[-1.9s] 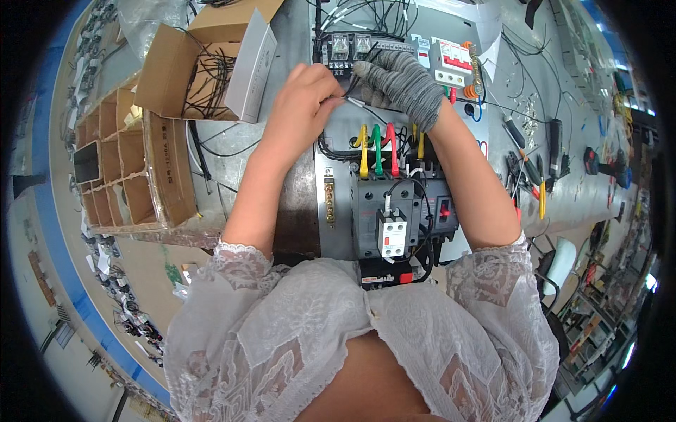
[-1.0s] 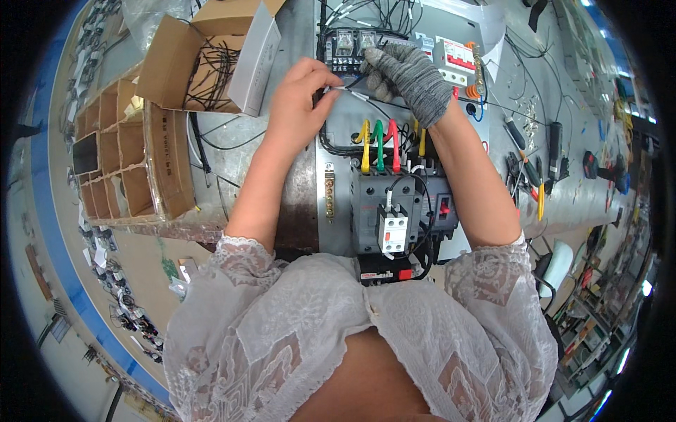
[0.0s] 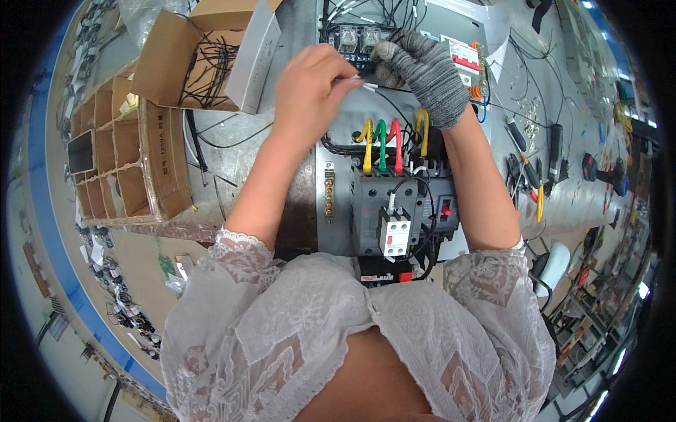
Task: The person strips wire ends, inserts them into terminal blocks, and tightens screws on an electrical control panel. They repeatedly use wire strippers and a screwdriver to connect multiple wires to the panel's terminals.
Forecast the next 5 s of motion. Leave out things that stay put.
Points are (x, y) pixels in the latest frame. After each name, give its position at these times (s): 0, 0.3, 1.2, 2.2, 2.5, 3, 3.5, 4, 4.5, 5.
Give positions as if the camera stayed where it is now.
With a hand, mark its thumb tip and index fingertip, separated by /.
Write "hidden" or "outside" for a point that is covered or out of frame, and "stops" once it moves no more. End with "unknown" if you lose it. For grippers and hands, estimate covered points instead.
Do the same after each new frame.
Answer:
black wire with white sleeve: (356, 78) (367, 70) (366, 74) (363, 78) (364, 78) (364, 83) (357, 77) (358, 73) (355, 73) (349, 73)
left hand: (353, 79)/(346, 72) (366, 80)/(360, 72) (359, 82)/(352, 78) (359, 88)/(350, 85) (360, 88)/(351, 85) (356, 94)/(352, 87) (346, 96)/(339, 88) (345, 92)/(337, 83) (341, 93)/(333, 78) (315, 79)/(317, 62)
right hand: (377, 47)/(375, 53) (378, 49)/(377, 52) (370, 56)/(368, 58) (384, 56)/(383, 46) (377, 55)/(383, 41) (383, 60)/(375, 48) (369, 58)/(351, 44) (380, 51)/(356, 40) (368, 50)/(350, 38) (343, 48)/(338, 32)

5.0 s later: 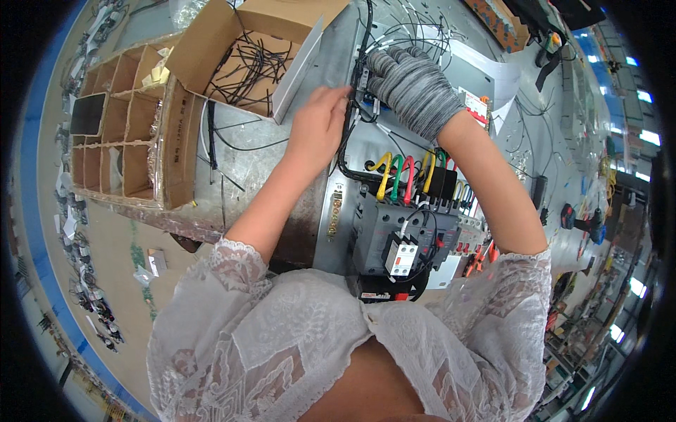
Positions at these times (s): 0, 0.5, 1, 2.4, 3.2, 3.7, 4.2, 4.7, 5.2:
black wire with white sleeve: (376, 107) (380, 107) (376, 109) (370, 106) (370, 106) (381, 104) (385, 99) (364, 100) (350, 97)
yellow-handled cutters: hidden hidden hidden hidden hidden hidden hidden (534, 257) (522, 234)
left hand: (343, 104)/(348, 89) (346, 108)/(353, 86) (376, 122)/(366, 114) (370, 118)/(361, 117) (362, 109)/(362, 104) (377, 108)/(374, 99) (382, 102)/(380, 101) (361, 85)/(362, 84) (346, 80)/(346, 79)
right hand: (376, 83)/(374, 66) (388, 87)/(380, 74) (390, 91)/(383, 79) (385, 91)/(378, 80) (384, 89)/(377, 78) (388, 88)/(381, 76) (398, 90)/(398, 71) (521, 254)/(526, 248) (508, 241)/(518, 236)

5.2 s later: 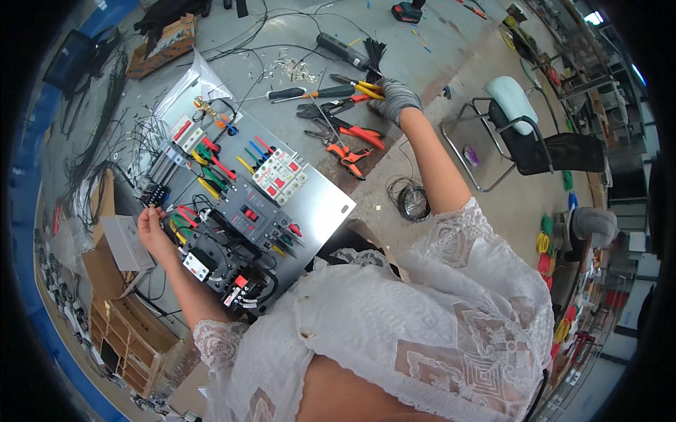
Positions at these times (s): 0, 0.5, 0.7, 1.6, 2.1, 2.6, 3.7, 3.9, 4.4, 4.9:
black wire with white sleeve: (165, 210) (166, 207) (168, 205) (167, 203) (162, 197) stops
orange-handled wire stripper: (339, 151) (339, 151) (339, 151) (339, 145) (342, 81) (161, 170) (157, 200) (155, 198) (138, 187) (146, 186)
long thin screwdriver: (337, 138) (337, 138) (341, 140) (337, 98) stops
right hand: (375, 103)/(380, 87) (356, 128)/(359, 115) (345, 149)/(357, 134) (353, 157)/(353, 142) (353, 97)/(354, 74) (179, 164)/(169, 147) (179, 186)/(166, 172) (178, 186)/(169, 172) (153, 189)/(149, 174) (162, 189)/(155, 179)

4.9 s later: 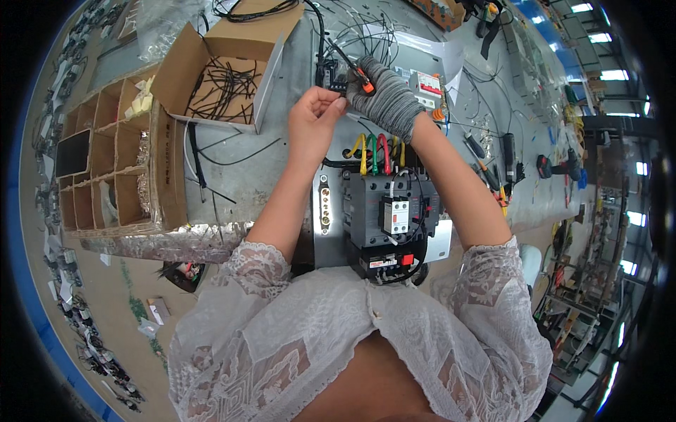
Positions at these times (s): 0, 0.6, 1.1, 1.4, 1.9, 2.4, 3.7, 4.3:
orange-handled wire stripper: (358, 75) (353, 78) (360, 92) (365, 104) (396, 77) (403, 78) (367, 108) (364, 114)
left hand: (341, 101)/(340, 100) (340, 104)/(337, 104) (340, 100)/(338, 99) (337, 99)/(335, 99) (321, 52)/(335, 48) (285, 15)/(285, 5) (342, 102)/(338, 101) (339, 108)/(338, 103)
right hand: (350, 89)/(353, 75) (349, 93)/(352, 77) (368, 107)/(372, 88) (380, 121)/(385, 104) (382, 86)/(396, 73) (386, 85)/(397, 72) (386, 121)/(384, 99) (379, 125)/(378, 95)

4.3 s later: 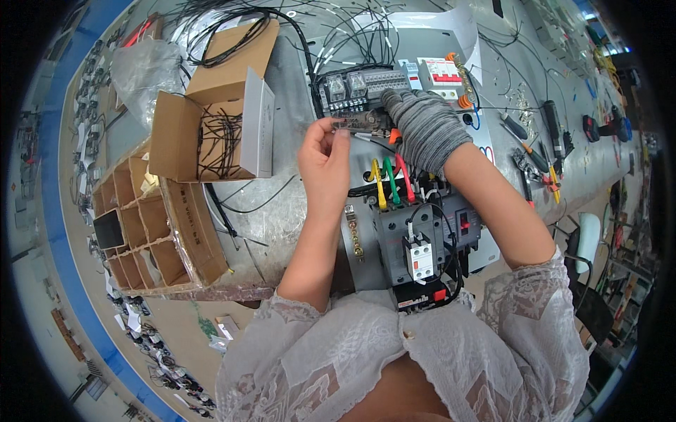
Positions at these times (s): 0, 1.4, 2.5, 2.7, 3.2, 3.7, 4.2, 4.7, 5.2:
orange-handled wire stripper: (378, 126) (376, 125) (394, 90) (382, 111) (373, 121) (373, 120) (373, 120) (477, 88) (514, 176)
left hand: (346, 129)/(344, 123) (345, 128)/(346, 127) (345, 121)/(352, 116) (341, 120)/(348, 119) (343, 125)/(349, 123) (344, 125)/(350, 125) (344, 124)/(349, 124) (347, 125)/(352, 114) (322, 135)/(324, 116)
right hand: (398, 134)/(389, 100) (398, 123)/(387, 105) (409, 101)/(404, 75) (406, 119)/(397, 92) (396, 125)/(381, 96) (396, 126)/(380, 94) (395, 127)/(382, 100) (461, 106)/(468, 83) (508, 183)/(519, 157)

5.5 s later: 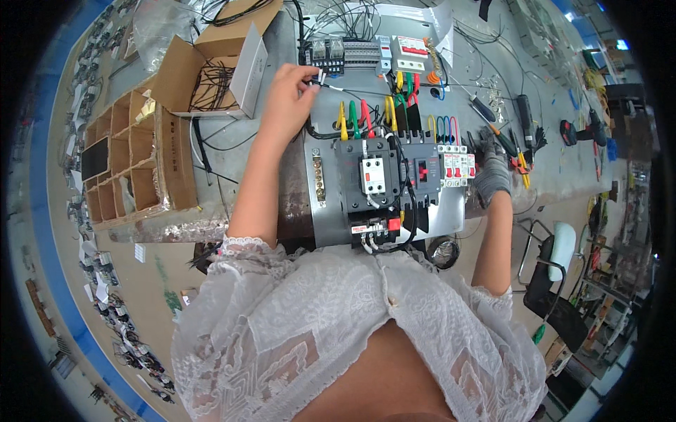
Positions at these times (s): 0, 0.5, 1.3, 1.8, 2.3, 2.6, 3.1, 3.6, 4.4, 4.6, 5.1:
black wire with white sleeve: (314, 82) (313, 96) (317, 97) (316, 107) (317, 86) (318, 86) (329, 82) (324, 81) (339, 76) stops
orange-handled wire stripper: (477, 151) (481, 154) (486, 161) stops
left hand: (313, 89)/(314, 73) (313, 101)/(310, 93) (315, 108)/(307, 95) (310, 114)/(315, 98) (316, 85)/(314, 76) (317, 94)/(321, 79) (317, 86)/(320, 78) (323, 85)/(323, 75) (337, 83)/(337, 84) stops
right hand: (475, 166)/(484, 137) (372, 84)/(373, 77) (349, 97)/(350, 90) (339, 85)/(338, 78) (328, 80)/(328, 77) (332, 85)/(332, 77) (341, 82)/(342, 73) (333, 76)/(339, 66) (348, 63)/(344, 56) (350, 61)/(348, 57) (351, 78)/(349, 67)

